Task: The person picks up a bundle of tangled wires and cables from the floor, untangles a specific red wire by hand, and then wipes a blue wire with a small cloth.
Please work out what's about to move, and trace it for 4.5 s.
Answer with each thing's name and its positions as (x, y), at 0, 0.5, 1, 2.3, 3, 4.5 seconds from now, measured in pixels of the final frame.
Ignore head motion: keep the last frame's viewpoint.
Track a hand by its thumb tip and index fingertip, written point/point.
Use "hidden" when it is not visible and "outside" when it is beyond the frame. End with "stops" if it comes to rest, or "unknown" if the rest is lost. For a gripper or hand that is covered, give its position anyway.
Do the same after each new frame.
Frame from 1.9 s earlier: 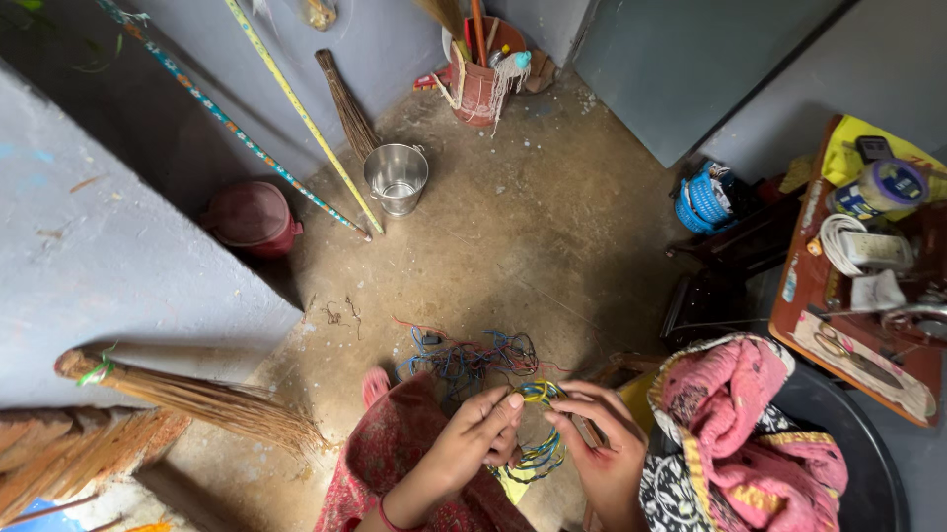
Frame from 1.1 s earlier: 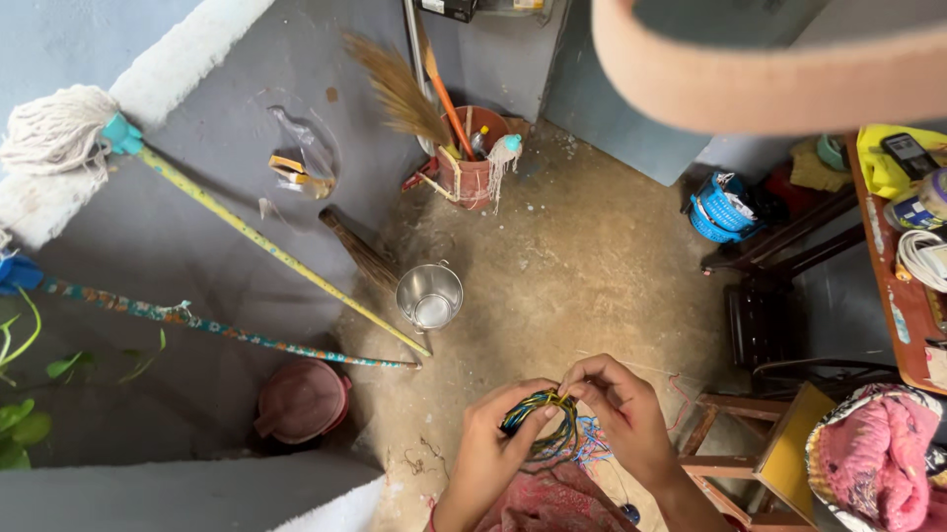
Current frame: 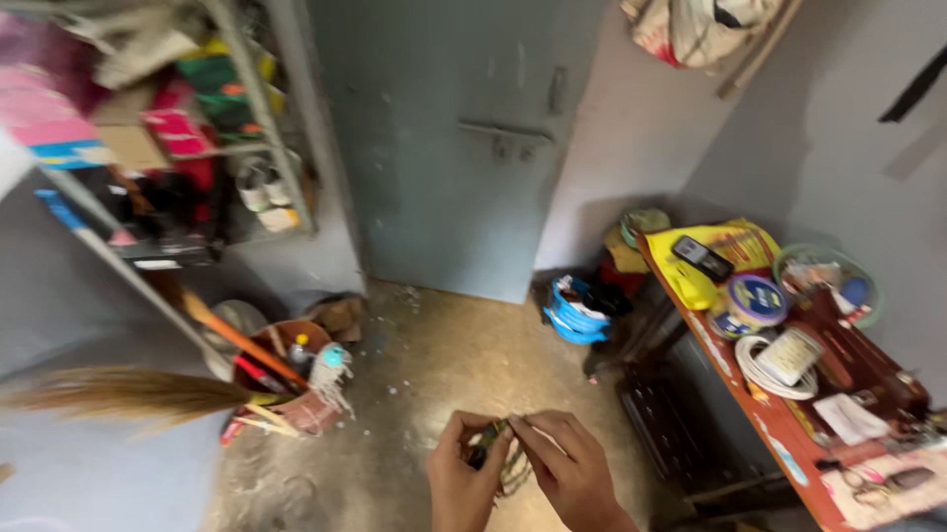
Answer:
coil of yellow, blue and black wire: (500, 455) (547, 370) (533, 281) (660, 102) outside (769, 158)
left hand: (507, 434)/(494, 429) (558, 356)/(558, 347) (543, 278)/(544, 270) (669, 97)/(673, 88) (713, 3)/outside (775, 162)/(809, 145)
right hand: (524, 443)/(516, 417) (569, 355)/(571, 337) (548, 277)/(552, 260) (683, 116)/(688, 96) (763, 26)/(758, 24) (891, 176)/(889, 177)

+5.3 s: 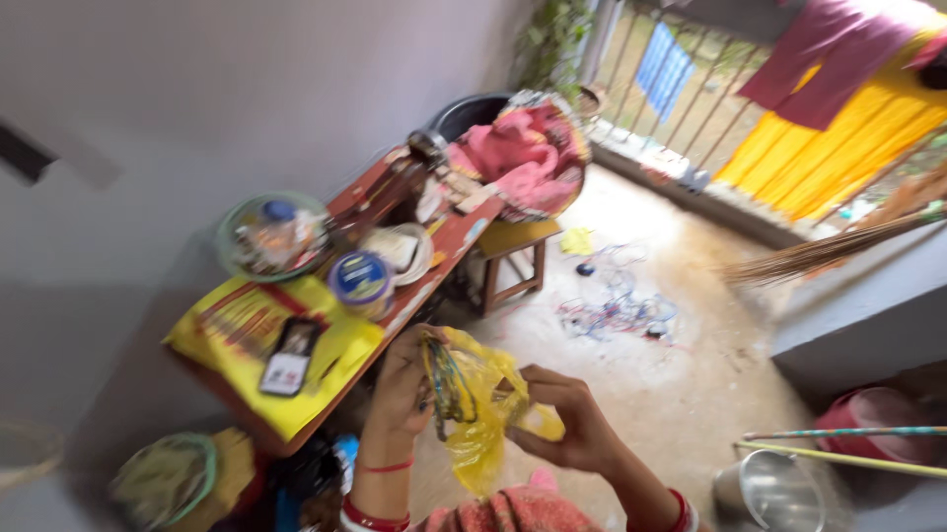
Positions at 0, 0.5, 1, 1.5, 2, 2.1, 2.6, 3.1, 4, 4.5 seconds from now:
coil of yellow, blue and black wire: (445, 384) (559, 362) (580, 325) (639, 321) (688, 322) (646, 332) (583, 343) (572, 368) (596, 413) (571, 422)
thin yellow plastic bag: (485, 406) (600, 356) (562, 353) (539, 299) (581, 313) (571, 318) (586, 347) (599, 392) (594, 443) (570, 449)
left hand: (435, 349)/(442, 342) (600, 329)/(606, 324) (616, 286)/(616, 276) (623, 276)/(607, 239) (579, 275)/(584, 280) (583, 278)/(584, 286) (532, 324)/(531, 321) (547, 338)/(555, 333) (562, 397)/(572, 389) (563, 424)/(552, 416)
right hand: (512, 433)/(510, 405) (626, 344)/(633, 342) (662, 294)/(636, 282) (670, 300)/(663, 264) (677, 289)/(660, 267) (644, 300)/(617, 290) (599, 321)/(592, 314) (590, 379)/(612, 357) (619, 426)/(622, 382) (593, 429)/(579, 390)

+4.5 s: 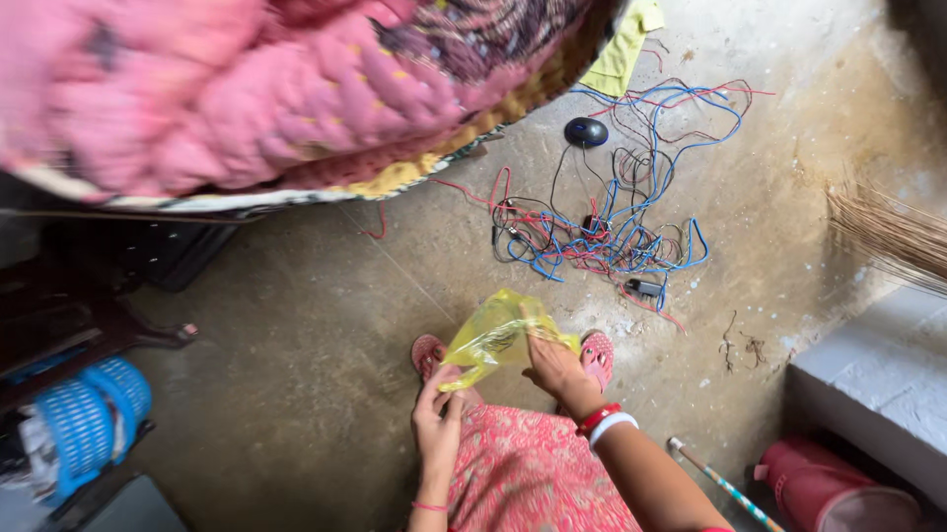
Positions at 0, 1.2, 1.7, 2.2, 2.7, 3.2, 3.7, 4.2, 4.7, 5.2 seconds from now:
coil of yellow, blue and black wire: (503, 337) (453, 249) (453, 249) (453, 249) (453, 249) hidden hidden hidden hidden hidden
thin yellow plastic bag: (503, 335) (452, 261) stops
red wire: (444, 183) (444, 183) (477, 159) (489, 298) (463, 506) hidden hidden hidden hidden hidden
tangled bundle of wires and cables: (607, 229) (607, 229) (607, 229) (607, 255) (601, 290) stops
left hand: (460, 385)/(450, 362) (530, 334)/(519, 308) (525, 336)/(514, 310) (508, 339)/(492, 313) (510, 406)/(529, 412) outside outside outside outside outside
right hand: (525, 372)/(531, 308) (523, 223)/(521, 203) (520, 198)/(516, 180) (518, 313)/(521, 279) (553, 421)/(538, 392) (732, 428)/(722, 390) outside outside outside outside

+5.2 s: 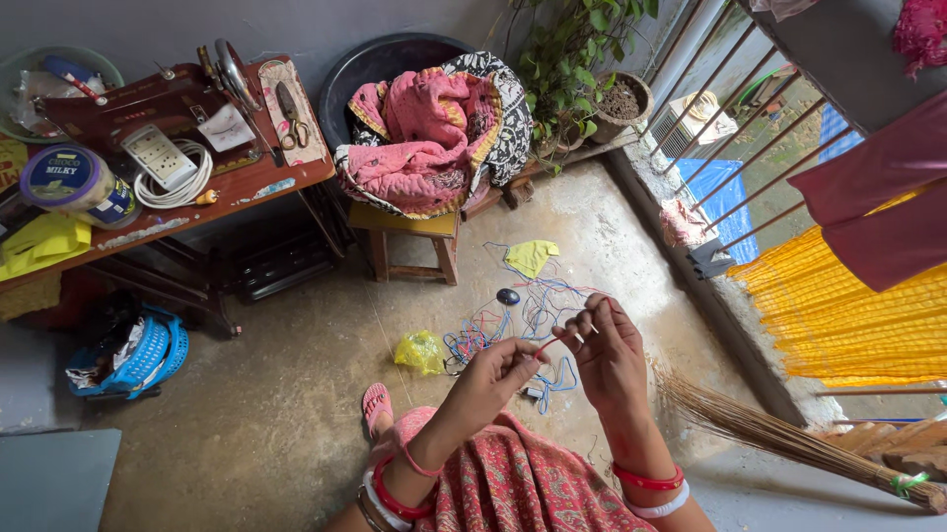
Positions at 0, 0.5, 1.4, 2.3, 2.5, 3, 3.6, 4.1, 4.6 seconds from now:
red wire: (550, 343) (555, 339) (560, 360) (572, 373) (590, 394) (657, 425) (705, 275) (692, 141) (663, 64)
left hand: (540, 361)/(549, 360) (535, 368)/(538, 376) (518, 387)/(519, 396) (539, 391)/(523, 411) (557, 419)/(549, 421) (579, 434)/(566, 429) (610, 304)/(595, 303) (620, 190)/(607, 193) (635, 52)/(651, 60)
right hand: (606, 307)/(590, 307) (599, 307)/(581, 293) (633, 304)/(608, 326) (639, 314)/(622, 326) (659, 325)/(640, 337) (792, 390)/(766, 392) (875, 289)/(838, 301) (766, 123)/(752, 135) (656, 110)/(654, 124)

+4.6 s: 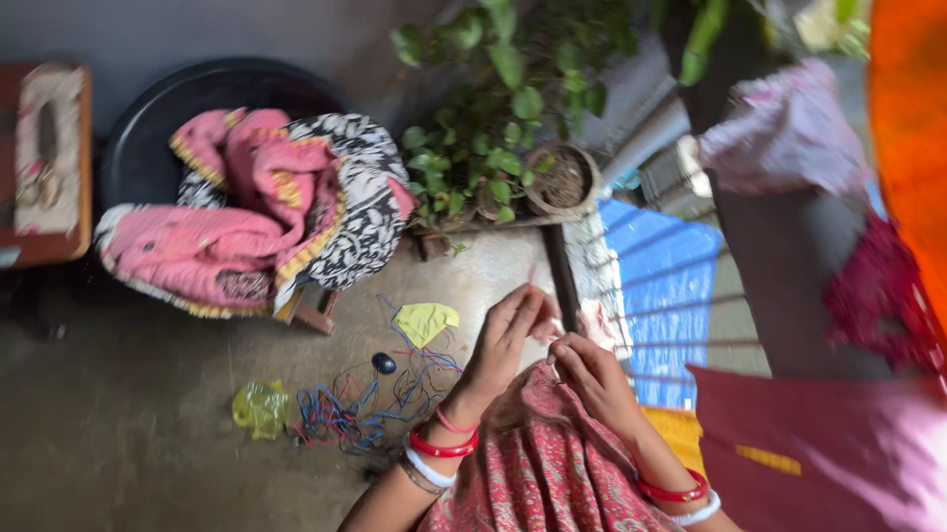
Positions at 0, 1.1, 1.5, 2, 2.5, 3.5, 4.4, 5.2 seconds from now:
red wire: (556, 334) (353, 400) (394, 395) (406, 396) (352, 395) hidden (392, 395) (426, 348)
small yellow-green cloth: (425, 322) (425, 322) (425, 322) (357, 363) (369, 397) (408, 530) (419, 375) (449, 474)
left hand: (530, 293)/(554, 308) (357, 490)/(367, 473) (405, 469)/(411, 456) (414, 472)/(417, 462) (349, 470)/(365, 458) (455, 418)/(451, 404) (401, 404)/(429, 392) (461, 372)/(453, 362)
right hand: (560, 350)/(553, 363) (450, 381)/(445, 378) (397, 369)/(392, 361) (402, 364)/(392, 356) (418, 344)/(408, 344) (449, 412)/(432, 424) (434, 271)/(399, 292) (441, 361)/(431, 379)

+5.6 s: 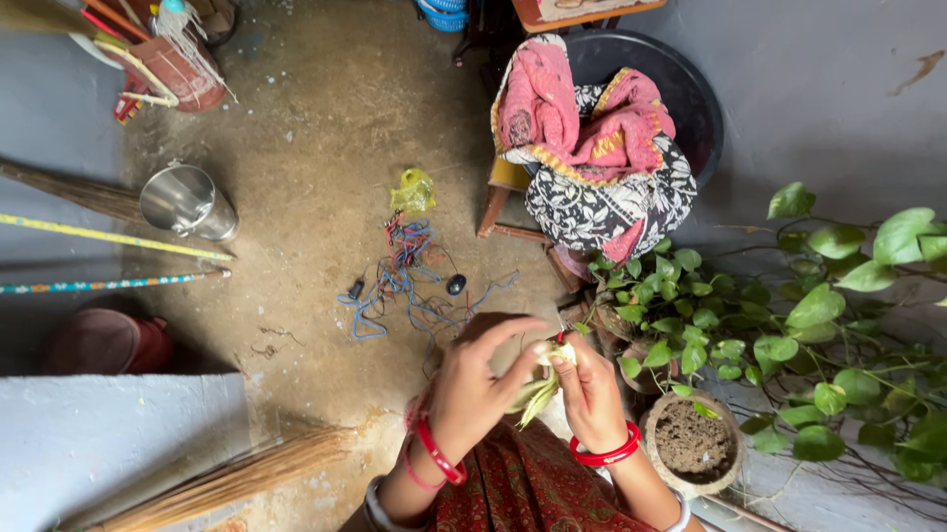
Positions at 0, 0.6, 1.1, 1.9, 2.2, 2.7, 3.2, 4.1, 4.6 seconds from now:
red wire: (562, 335) (588, 387) (569, 392) (505, 347) (483, 342) (395, 320) (380, 314) (400, 235) (371, 248)
small yellow-green cloth: (547, 372) (575, 416) (571, 411) (560, 411) (551, 411) (543, 407) (564, 407) stops
left hand: (539, 346)/(538, 327) (589, 410)/(598, 396) (549, 386)/(567, 381) (559, 390)/(595, 391) (544, 384)/(579, 386) (423, 337)/(477, 334) (563, 369)/(593, 352) (556, 369)/(594, 368) (496, 337)/(542, 342)
right hand: (555, 354)/(550, 357) (588, 400)/(581, 369) (585, 401)/(592, 392) (558, 395)/(559, 378) (550, 396)/(554, 379) (551, 396)/(555, 387) (565, 390)/(567, 376) (565, 391)/(566, 377) (566, 390)/(566, 384)

